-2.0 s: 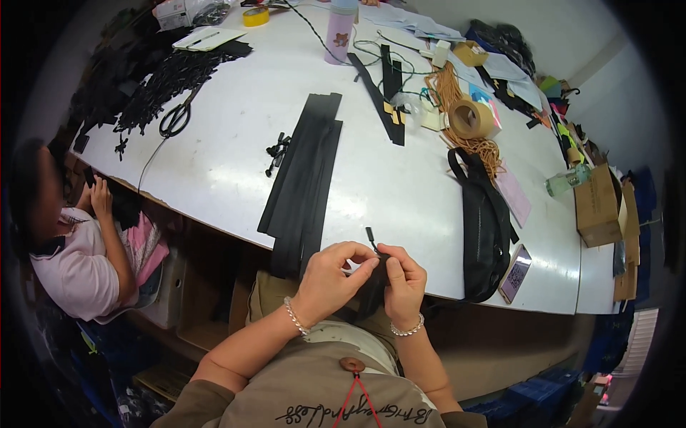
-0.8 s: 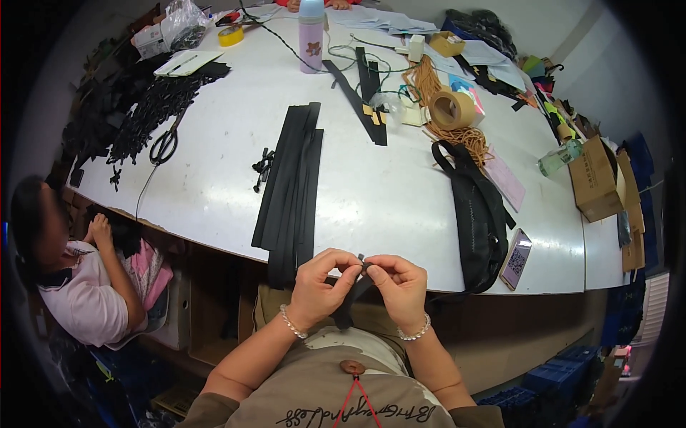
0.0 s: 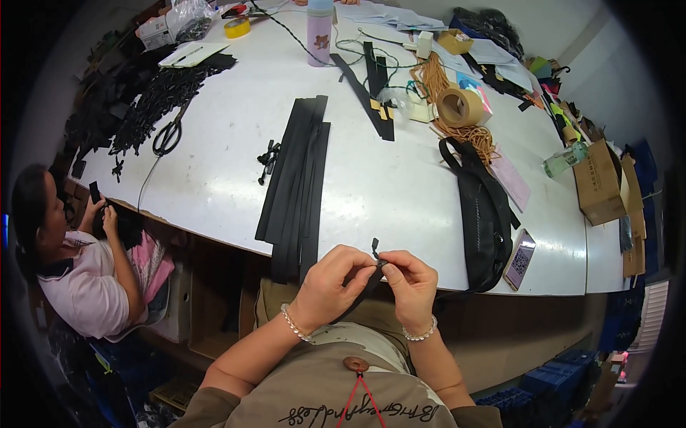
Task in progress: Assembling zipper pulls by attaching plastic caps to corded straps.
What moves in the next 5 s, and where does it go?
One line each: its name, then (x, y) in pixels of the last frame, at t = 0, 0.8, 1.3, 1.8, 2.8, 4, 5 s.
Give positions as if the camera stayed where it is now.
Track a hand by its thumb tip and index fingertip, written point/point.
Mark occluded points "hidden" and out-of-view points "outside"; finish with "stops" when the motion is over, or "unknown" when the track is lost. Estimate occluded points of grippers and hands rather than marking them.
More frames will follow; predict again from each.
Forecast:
right hand: (385, 268)/(383, 256) (388, 272)/(384, 262) (384, 271)/(382, 262) (385, 274)/(387, 263) (386, 267)/(386, 258) (387, 271)/(388, 262) (388, 278)/(392, 267)

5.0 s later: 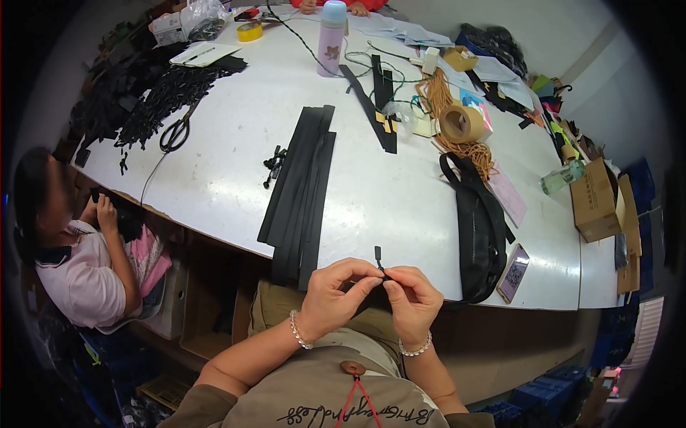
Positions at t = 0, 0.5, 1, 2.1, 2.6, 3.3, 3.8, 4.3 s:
black zipper tape strip: (375, 293) (367, 290) (359, 295) (353, 302) stops
black corded zipper pull: (378, 258) (377, 268) (368, 266) (368, 276) (371, 280) (372, 265) (368, 277) (366, 282)
left hand: (376, 282)/(378, 276) (367, 270)/(370, 261) (360, 267)/(369, 260) (362, 275)/(370, 271) (362, 277)/(369, 272) (359, 277)/(366, 268) (361, 280)/(366, 269) (359, 286)/(364, 279)
right hand: (386, 284)/(390, 273) (381, 279)/(384, 272) (377, 272)/(374, 279) (374, 283)/(376, 288) (369, 287)/(375, 294) stops

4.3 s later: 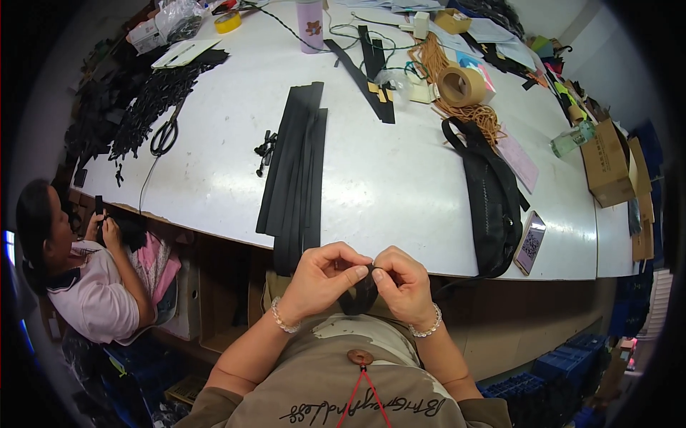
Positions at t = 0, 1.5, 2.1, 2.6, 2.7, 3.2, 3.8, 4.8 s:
black zipper tape strip: (360, 291) (353, 276) (355, 276) (360, 270) (360, 273) (362, 278) stops
black corded zipper pull: (371, 266) (367, 247) (373, 244) (365, 244) (367, 247) (369, 256) (366, 267) hidden
left hand: (364, 271)/(368, 263) (369, 277)/(360, 265) (372, 271)/(361, 258) (364, 265)/(367, 247) (362, 262)/(365, 243) (363, 264)/(368, 250) (363, 275)/(369, 263) (361, 272)/(365, 260)
right hand: (376, 273)/(381, 277) (373, 269)/(372, 261) (376, 271)/(377, 260) (377, 261)/(375, 250) (378, 258)/(377, 254) (372, 268)/(373, 269) (373, 277)/(377, 280) (371, 273)/(372, 276)

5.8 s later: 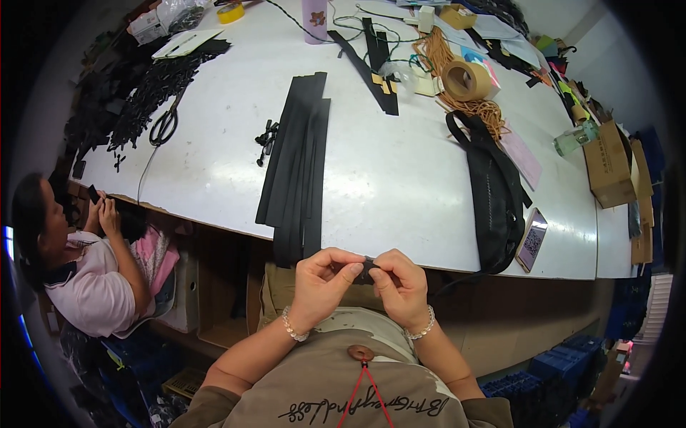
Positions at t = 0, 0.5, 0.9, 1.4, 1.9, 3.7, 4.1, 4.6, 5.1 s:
black zipper tape strip: (364, 274) (364, 278) (361, 280) (360, 282) (361, 284) (362, 286) (358, 284) stops
left hand: (360, 269)/(363, 262) (358, 266)/(360, 258) (358, 266)/(366, 255) (358, 271)/(368, 263) (358, 274)/(369, 266) (356, 284)/(358, 279) (353, 275)/(359, 266) stops
right hand: (375, 272)/(377, 274) (372, 272)/(373, 277) (374, 273)/(378, 277) (373, 281)/(379, 284) (373, 281)/(379, 285) (377, 281)/(378, 273) (371, 281)/(370, 277) (368, 287)/(370, 290) (366, 285)/(366, 285)

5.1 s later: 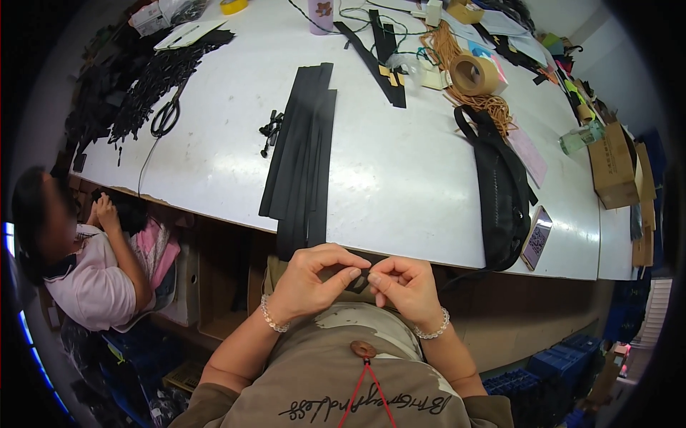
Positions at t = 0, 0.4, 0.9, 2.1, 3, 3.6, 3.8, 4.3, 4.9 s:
left hand: (357, 273)/(365, 265) (352, 266)/(360, 259) (354, 270)/(362, 263) (352, 275)/(360, 267) (346, 269)/(354, 266) (352, 270)/(359, 266) (353, 271)/(360, 265) (350, 264)/(358, 259) (349, 258)/(357, 253)

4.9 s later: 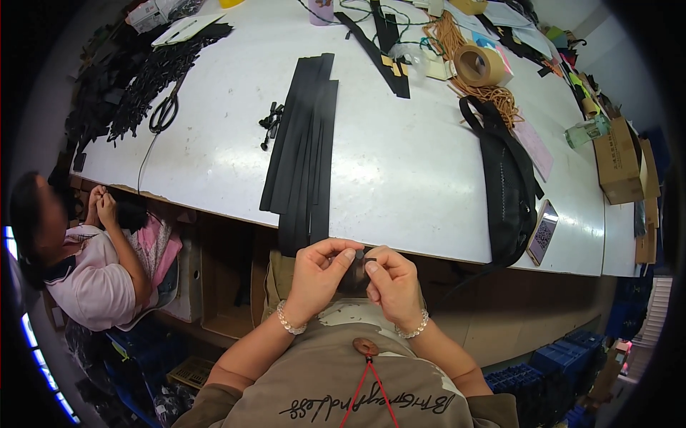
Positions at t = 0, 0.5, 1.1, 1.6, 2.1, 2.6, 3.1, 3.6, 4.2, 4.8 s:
black zipper tape strip: (356, 274) (358, 274) (362, 274) (363, 260) (365, 266) (365, 267) (368, 269) (368, 274) (365, 264) (362, 280)
left hand: (353, 253)/(361, 248) (355, 258)/(363, 253) (357, 261)/(364, 258) (356, 252)/(364, 247) (360, 265)/(366, 253) (359, 270)/(364, 254) (365, 273)/(364, 262) (361, 273)/(363, 266) (359, 266)/(364, 256) (359, 266)/(366, 260)

